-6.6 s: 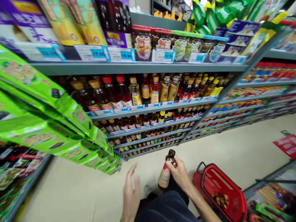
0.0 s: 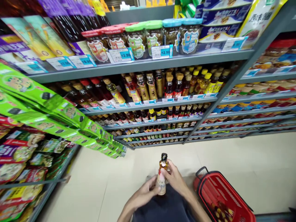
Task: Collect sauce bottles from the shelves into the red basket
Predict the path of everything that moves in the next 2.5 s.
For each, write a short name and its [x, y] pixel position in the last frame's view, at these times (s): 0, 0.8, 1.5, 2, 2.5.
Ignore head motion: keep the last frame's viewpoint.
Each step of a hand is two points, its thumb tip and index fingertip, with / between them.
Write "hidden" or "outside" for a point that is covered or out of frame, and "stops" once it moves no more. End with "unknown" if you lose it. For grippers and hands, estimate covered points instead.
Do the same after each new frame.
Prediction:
black-capped sauce bottle with cream label: [162, 176] [179, 178] [191, 174] [178, 174] [155, 189]
left hand: [159, 189]/[162, 173] [183, 177]/[180, 171] [198, 179]/[192, 175] unknown
right hand: [161, 169]/[160, 163] [177, 170]/[173, 164] [191, 170]/[188, 163] [177, 169]/[174, 163] [157, 175]/[156, 167]

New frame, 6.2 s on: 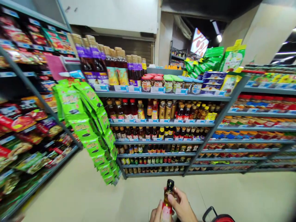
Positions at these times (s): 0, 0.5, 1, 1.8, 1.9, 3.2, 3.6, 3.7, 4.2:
black-capped sauce bottle with cream label: [167, 205] [162, 212] [164, 213] [181, 196] [188, 194] outside stops
right hand: [169, 194]/[164, 190] [162, 196]/[158, 194] [167, 194]/[163, 191] [184, 194]/[185, 193] [191, 191]/[192, 191] outside outside outside outside

